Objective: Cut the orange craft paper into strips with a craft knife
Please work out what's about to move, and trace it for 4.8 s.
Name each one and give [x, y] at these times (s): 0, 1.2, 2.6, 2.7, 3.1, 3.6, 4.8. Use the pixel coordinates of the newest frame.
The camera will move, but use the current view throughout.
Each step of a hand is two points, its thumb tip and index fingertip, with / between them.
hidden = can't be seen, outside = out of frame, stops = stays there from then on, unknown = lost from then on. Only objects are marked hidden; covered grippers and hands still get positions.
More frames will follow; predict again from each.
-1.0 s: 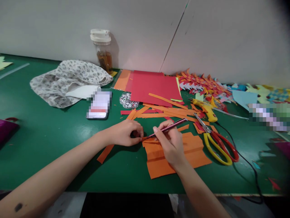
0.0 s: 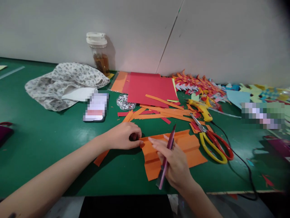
magenta craft knife: [167, 157] [161, 155] [181, 170] [183, 174] [190, 173] [208, 174] [190, 154]
folded orange paper sheet: [173, 154] [180, 155] [171, 133] [169, 130] [164, 128] [211, 110] [147, 102]
left hand: [142, 142]/[138, 141] [145, 143]/[142, 139] [152, 147]/[147, 148] [153, 146]/[148, 148] [154, 146]/[149, 149] [138, 123]/[139, 125] [138, 118]/[131, 117]
right hand: [160, 152]/[151, 146] [148, 156]/[149, 155] [161, 165]/[155, 171] [160, 165]/[156, 174] [160, 161]/[160, 173] [176, 160]/[184, 174] [168, 150]/[175, 153]

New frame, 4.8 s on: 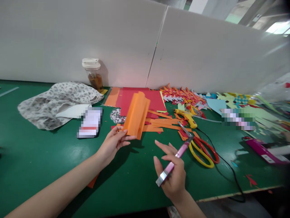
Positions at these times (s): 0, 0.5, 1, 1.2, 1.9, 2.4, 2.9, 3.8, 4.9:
magenta craft knife: [174, 160] [164, 160] [184, 143] [188, 135] [199, 140] [199, 137] [190, 138] [188, 138] [178, 139]
folded orange paper sheet: [137, 116] [130, 120] [133, 136] [152, 130] [150, 135] [150, 135] [150, 137] stops
left hand: [129, 130]/[123, 130] [144, 151]/[143, 143] [135, 144]/[134, 135] [134, 141]/[135, 134] [132, 146]/[129, 148] [134, 146]/[133, 146] [133, 144]/[127, 149] [133, 147]/[126, 141] [134, 150]/[142, 146]
right hand: [157, 159]/[162, 161] [149, 155]/[159, 160] [167, 136]/[178, 142] [179, 128]/[187, 133] [206, 135]/[187, 130] [205, 130]/[188, 134] [185, 129]/[181, 138] [182, 130]/[176, 139] [176, 132]/[177, 140]

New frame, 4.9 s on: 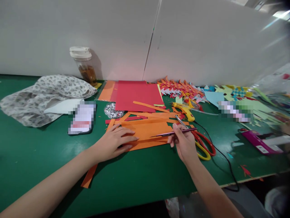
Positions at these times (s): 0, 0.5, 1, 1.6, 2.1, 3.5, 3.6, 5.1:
magenta craft knife: [175, 133] [158, 137] [174, 134] [195, 132] [202, 131] [198, 131] [200, 131] [174, 133]
right hand: [173, 125]/[175, 134] [150, 134]/[156, 139] [168, 131]/[173, 136] [186, 130]/[192, 134] [188, 128]/[195, 134] [188, 129]/[194, 132] [190, 129]/[196, 132] [166, 131]/[171, 135]

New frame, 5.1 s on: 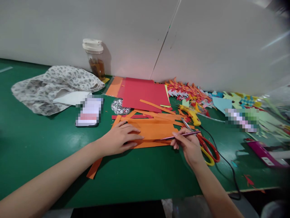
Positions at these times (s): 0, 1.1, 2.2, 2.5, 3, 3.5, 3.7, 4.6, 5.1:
magenta craft knife: [181, 136] [216, 139] [176, 138] [191, 139] [209, 140] [190, 140] [188, 140] [199, 142] [203, 143]
left hand: [136, 143]/[143, 139] [136, 143]/[143, 140] [136, 148]/[142, 139] stops
right hand: [173, 133]/[178, 137] [201, 131]/[207, 137] [166, 136]/[170, 141] [182, 136]/[185, 140] [198, 136]/[202, 140] [181, 137]/[183, 142] [179, 136]/[182, 141] [189, 138]/[192, 143] [192, 137]/[196, 143]

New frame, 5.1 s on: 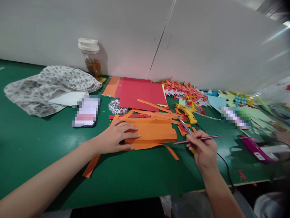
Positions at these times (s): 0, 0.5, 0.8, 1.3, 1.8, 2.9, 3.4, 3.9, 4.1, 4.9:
magenta craft knife: [198, 140] [162, 140] [160, 140] [181, 139] [173, 141] [183, 140] [160, 140] [184, 140] [178, 140] [175, 144]
right hand: [187, 135]/[192, 141] [154, 137]/[159, 142] [153, 136]/[158, 141] [172, 136]/[176, 140] [165, 137]/[169, 142] [173, 137]/[177, 141] [153, 137]/[157, 142] [175, 136]/[178, 141] [169, 136]/[173, 141] [166, 140]/[170, 146]

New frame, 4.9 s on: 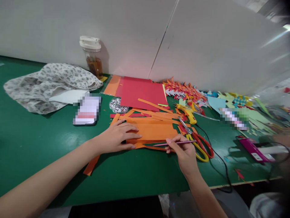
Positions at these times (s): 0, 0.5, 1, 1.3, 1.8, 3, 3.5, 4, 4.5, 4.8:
magenta craft knife: [176, 144] [175, 142] [178, 144] [173, 142] [167, 139] [166, 140] [172, 139] [155, 141] [176, 139] [158, 140]
right hand: [166, 139]/[170, 146] [166, 137]/[170, 143] [169, 139]/[172, 145] [163, 138]/[167, 144] [159, 136]/[164, 141] [158, 136]/[163, 141] [163, 135]/[168, 141] [147, 138]/[151, 143] [166, 135]/[171, 140] [150, 137]/[154, 142]

